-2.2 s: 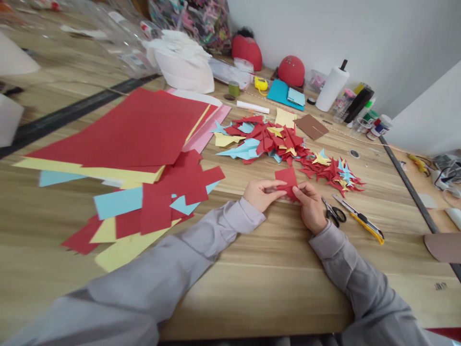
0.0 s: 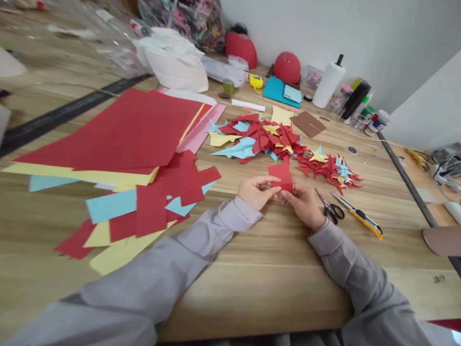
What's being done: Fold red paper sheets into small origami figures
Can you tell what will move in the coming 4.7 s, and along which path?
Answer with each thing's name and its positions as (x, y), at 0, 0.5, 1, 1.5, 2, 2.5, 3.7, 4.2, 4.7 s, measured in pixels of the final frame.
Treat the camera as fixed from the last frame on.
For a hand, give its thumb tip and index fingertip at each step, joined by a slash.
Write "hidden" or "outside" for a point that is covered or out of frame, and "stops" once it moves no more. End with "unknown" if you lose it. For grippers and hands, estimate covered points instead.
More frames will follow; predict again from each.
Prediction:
small red paper square: (280, 177) (281, 177) (280, 176) (276, 173) (277, 173) (275, 173) (280, 175) (274, 166) (281, 183)
left hand: (282, 188)/(281, 180) (286, 188)/(276, 167) (285, 189)/(279, 175) (281, 185)/(274, 176) (279, 180)/(272, 176) (285, 189)/(279, 181) (277, 176)/(272, 173) (273, 173)/(266, 171) (277, 181)/(272, 175)
right hand: (281, 192)/(282, 196) (282, 192)/(283, 196) (280, 192)/(282, 197) (280, 190)/(292, 199) (283, 189)/(290, 199) (282, 190)/(289, 199) (281, 192)/(293, 204) (292, 184)/(293, 198) (282, 198)/(286, 176)

